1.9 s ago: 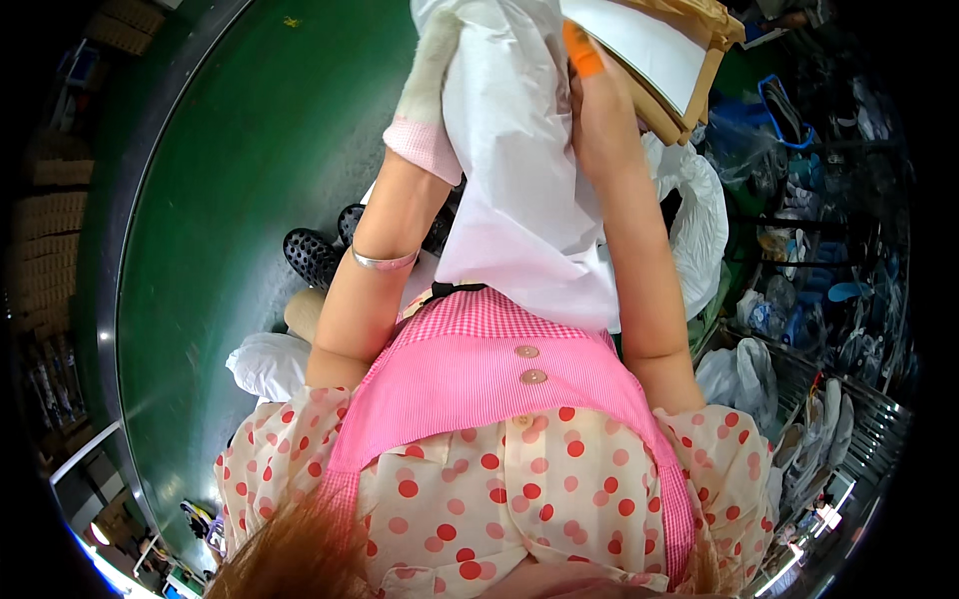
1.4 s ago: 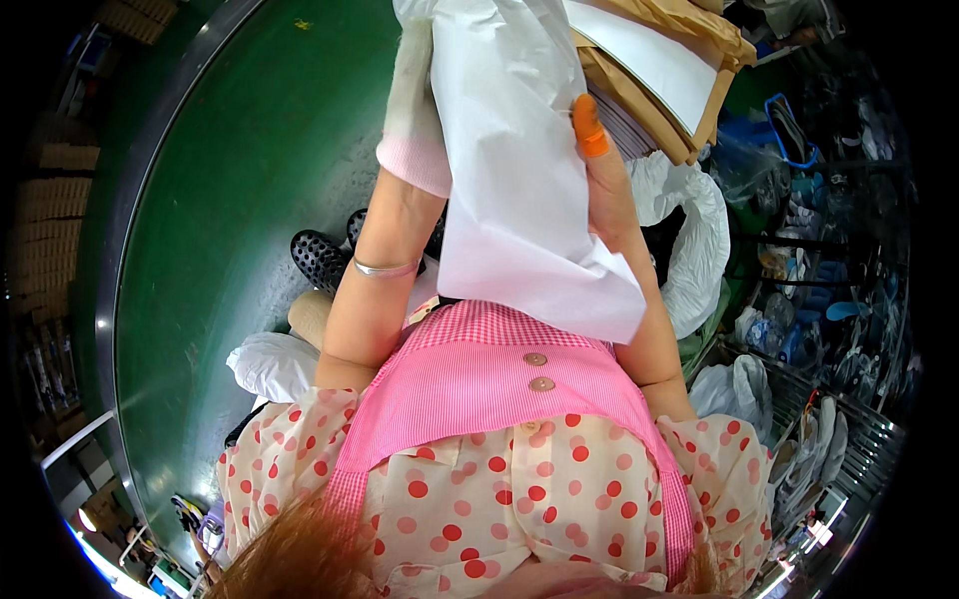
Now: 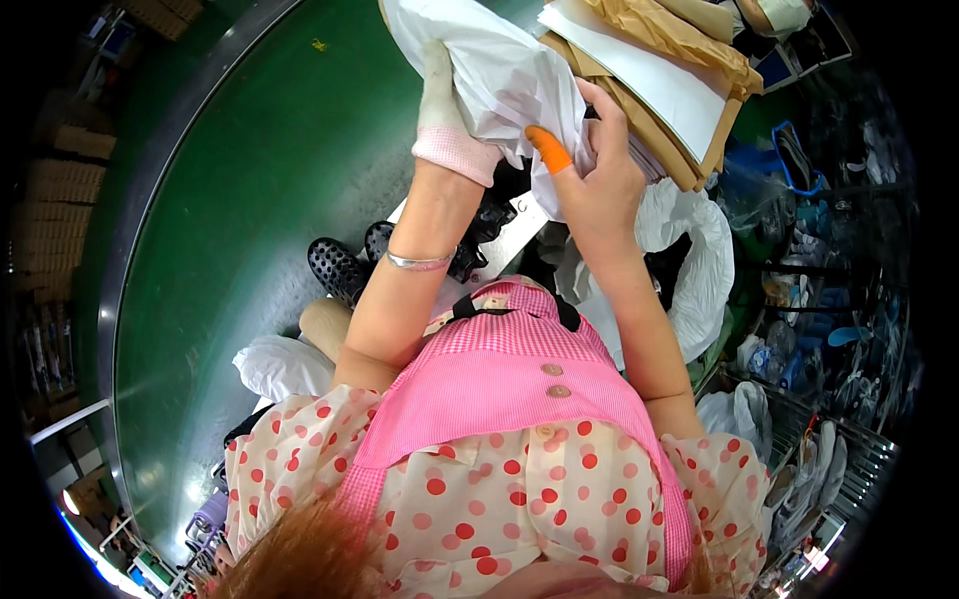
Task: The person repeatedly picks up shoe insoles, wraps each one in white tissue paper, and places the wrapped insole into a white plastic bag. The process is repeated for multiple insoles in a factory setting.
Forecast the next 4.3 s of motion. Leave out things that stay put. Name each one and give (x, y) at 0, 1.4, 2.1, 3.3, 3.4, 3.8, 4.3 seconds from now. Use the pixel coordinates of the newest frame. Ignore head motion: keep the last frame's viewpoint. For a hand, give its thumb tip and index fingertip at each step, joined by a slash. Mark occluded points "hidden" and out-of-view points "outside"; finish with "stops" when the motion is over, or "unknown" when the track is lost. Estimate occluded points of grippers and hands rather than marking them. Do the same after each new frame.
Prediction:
insole stack wrapped in white tissue: (487, 67) (473, 99) (509, 98) (454, 133) (414, 168) (275, 376) (284, 378)
left hand: (432, 40)/(478, 31) (453, 100)/(486, 72) (457, 111)/(461, 86) (433, 159)/(368, 161) (466, 177)/(413, 174) (297, 365)/(278, 368) (292, 377)/(293, 385)
right hand: (537, 138)/(581, 94) (540, 172)/(532, 141) (625, 110)/(575, 86) (531, 108)/(487, 113) (502, 104)/(458, 116) (384, 258)/(373, 276) (357, 300)/(354, 312)

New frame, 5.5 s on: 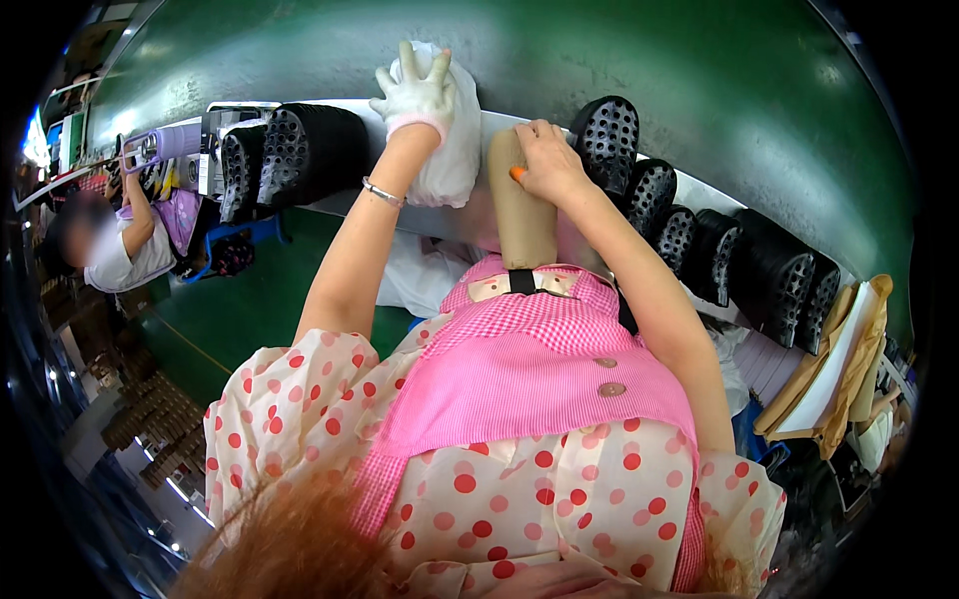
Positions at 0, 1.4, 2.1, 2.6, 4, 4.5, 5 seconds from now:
stack of beige insoles: (523, 199) (537, 233) (542, 241) (544, 248) (842, 434) (842, 427) (867, 383)
white tissue paper sheet: (829, 367) (829, 367) (829, 367) (829, 367) (831, 366) (835, 347) (827, 376)
left hand: (445, 84)/(440, 53) (539, 108)/(524, 129) (555, 152)/(549, 157) (534, 152)/(533, 160) (816, 357)/(810, 329) (829, 353)/(821, 344) (816, 340)/(817, 337)
right hand: (517, 170)/(520, 128) (513, 179)/(541, 148) (524, 195)/(549, 168) (529, 194)/(548, 166) (841, 347)/(844, 344) (852, 361)/(850, 357) (817, 369)/(834, 364)

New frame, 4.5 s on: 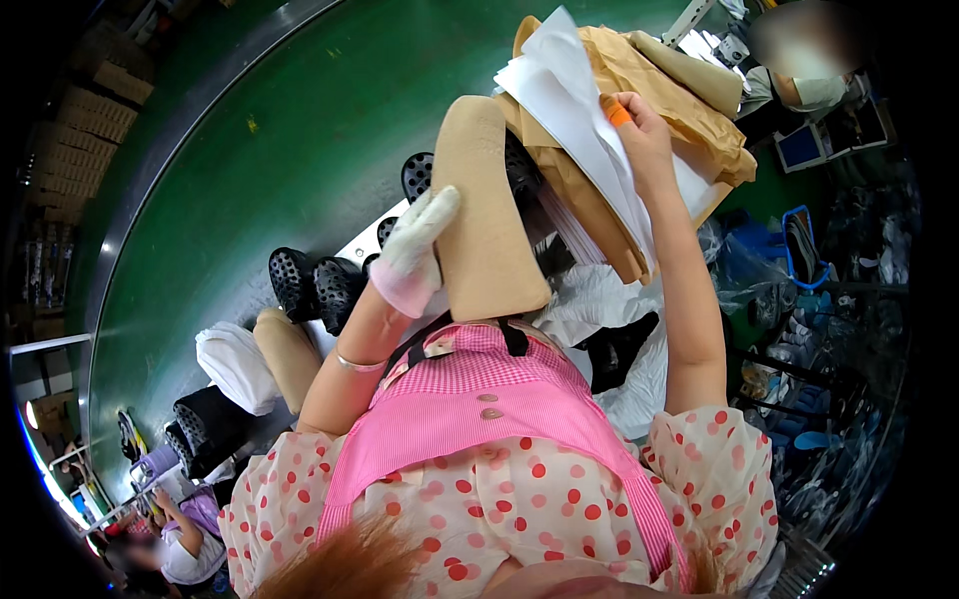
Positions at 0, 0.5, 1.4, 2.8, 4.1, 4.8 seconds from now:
stack of beige insoles: (484, 213) (365, 178) (381, 228) (403, 219) (385, 217) (368, 194)
white tissue paper sheet: (592, 127) (373, 246) (366, 281) (367, 254) (355, 257) (344, 233)
left hand: (451, 190)/(481, 184) (378, 231)/(405, 215) (377, 250)/(399, 232) (332, 155)/(349, 136) (337, 204)/(369, 193) (304, 176)/(347, 150)
right hand: (605, 102)/(602, 105) (350, 266)/(343, 240) (353, 237)/(333, 145) (388, 232)/(457, 127) (342, 209)/(422, 113) (407, 192)/(385, 184)

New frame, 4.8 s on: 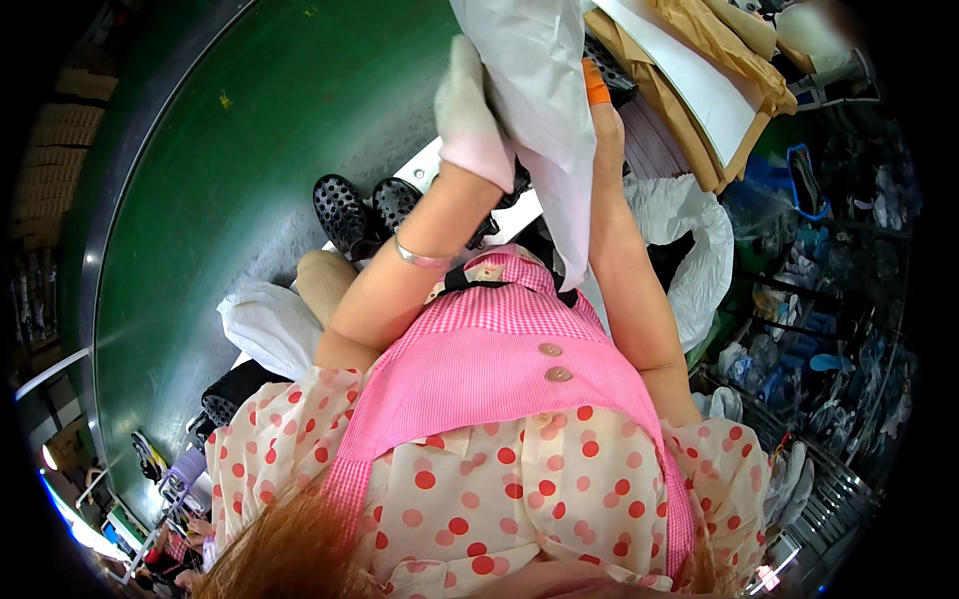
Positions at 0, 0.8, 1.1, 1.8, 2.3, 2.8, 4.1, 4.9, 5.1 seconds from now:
stack of beige insoles: (532, 67) (494, 23) (494, 39) (462, 21) (450, 13) (490, 16) (540, 72) (433, 61) (371, 104)
white tissue paper sheet: (536, 90) (502, 54) (502, 69) (467, 24) (455, 16) (490, 16) (540, 72) (433, 61) (371, 104)
left hand: (459, 41)/(492, 31) (429, 38)/(490, 28) (420, 28)/(490, 19) (398, 13)/(457, 2) (389, 11)/outside (401, 3)/outside outside/(425, 4) (414, 71)/(454, 53) (327, 125)/(395, 74)
right hand: (592, 64)/(545, 62) (566, 78)/(511, 74) (562, 63)/(506, 69) (536, 101)/(565, 57) (500, 118)/(513, 86) (531, 106)/(517, 89) (674, 88)/(636, 66) (575, 50)/(530, 45) (497, 81)/(450, 78)

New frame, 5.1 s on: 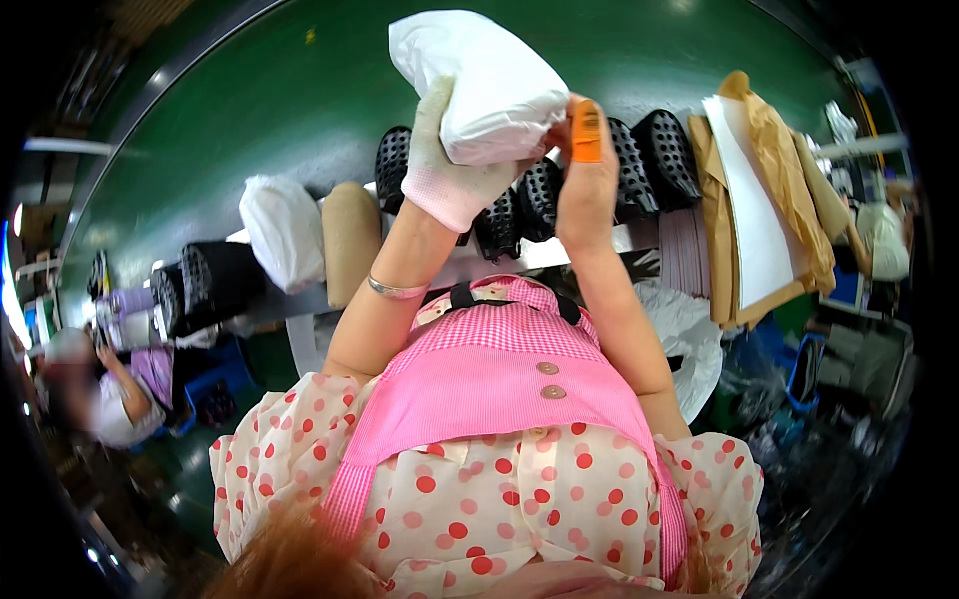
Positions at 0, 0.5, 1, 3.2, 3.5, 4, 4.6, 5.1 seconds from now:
stack of beige insoles: (482, 85) (409, 148) (257, 234) (285, 218) stops
white tissue paper sheet: (482, 85) (409, 148) (257, 234) (285, 218) stops
stack of beige insoles: (351, 240) (351, 240) (351, 240) (360, 251) (449, 212) (643, 204) (648, 163) (630, 119)
white tissue paper sheet: (749, 202) (749, 202) (749, 202) (749, 202) (749, 202) (745, 205) (717, 221) (632, 205)
left hand: (441, 78)/(515, 74) (445, 180)/(441, 158) (268, 251)/(262, 250) (352, 221)/(374, 212) (421, 180)/(454, 167) (604, 144)/(629, 147) (649, 164)/(659, 161) (612, 134)/(633, 132)
right hand: (590, 121)/(555, 101) (530, 109)/(481, 119) (404, 160)/(383, 169) (351, 185)/(353, 180) (650, 130)/(650, 114) (745, 188)/(745, 185) (644, 222)/(656, 201) (615, 177)/(681, 126)

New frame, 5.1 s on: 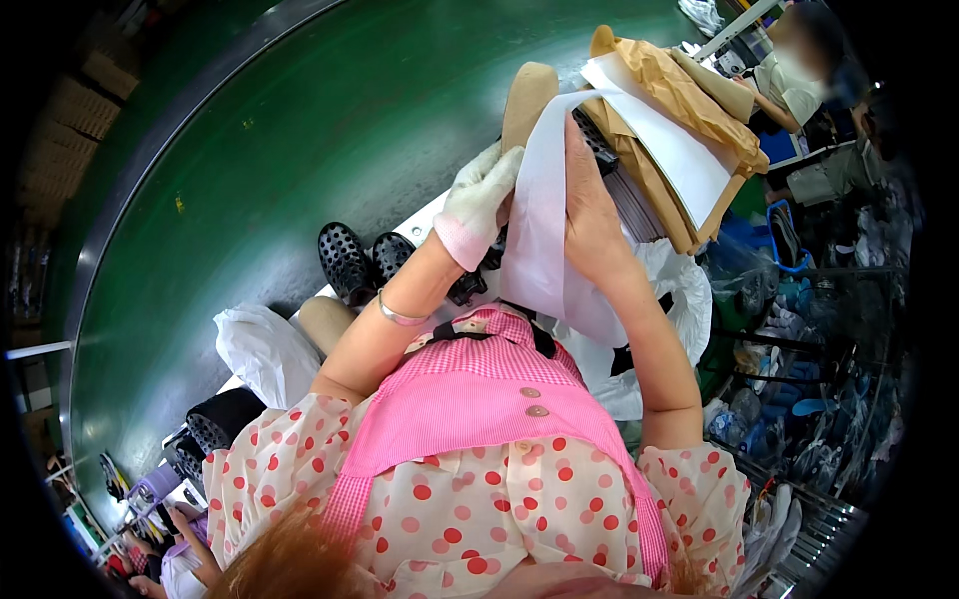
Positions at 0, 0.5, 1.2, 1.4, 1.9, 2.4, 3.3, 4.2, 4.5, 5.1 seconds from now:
stack of beige insoles: (526, 135) (531, 162) (532, 180) (550, 172) (553, 145) (497, 155) (497, 150) (492, 147) (503, 144) (552, 119)
white tissue paper sheet: (562, 210) (549, 250) (540, 232) (545, 229) (561, 196) (515, 202) (505, 187) (498, 175) (501, 172) (540, 143)
left hand: (516, 154)/(532, 140) (518, 167)/(537, 161) (503, 77)/(499, 73) (454, 66)/(451, 47) (521, 138)/(482, 93) (454, 86)/(478, 91) (468, 103)/(493, 104) (468, 72)/(464, 62) (462, 68)/(475, 68) (544, 74)/(507, 19)
right hand: (536, 191)/(572, 116) (518, 202)/(551, 137) (508, 213)/(572, 130) (528, 189)/(593, 124) (523, 160)/(601, 108) (480, 170)/(529, 93) (546, 104)/(527, 115) (525, 111)/(505, 102) (556, 144)/(520, 137) (593, 130)/(584, 115)

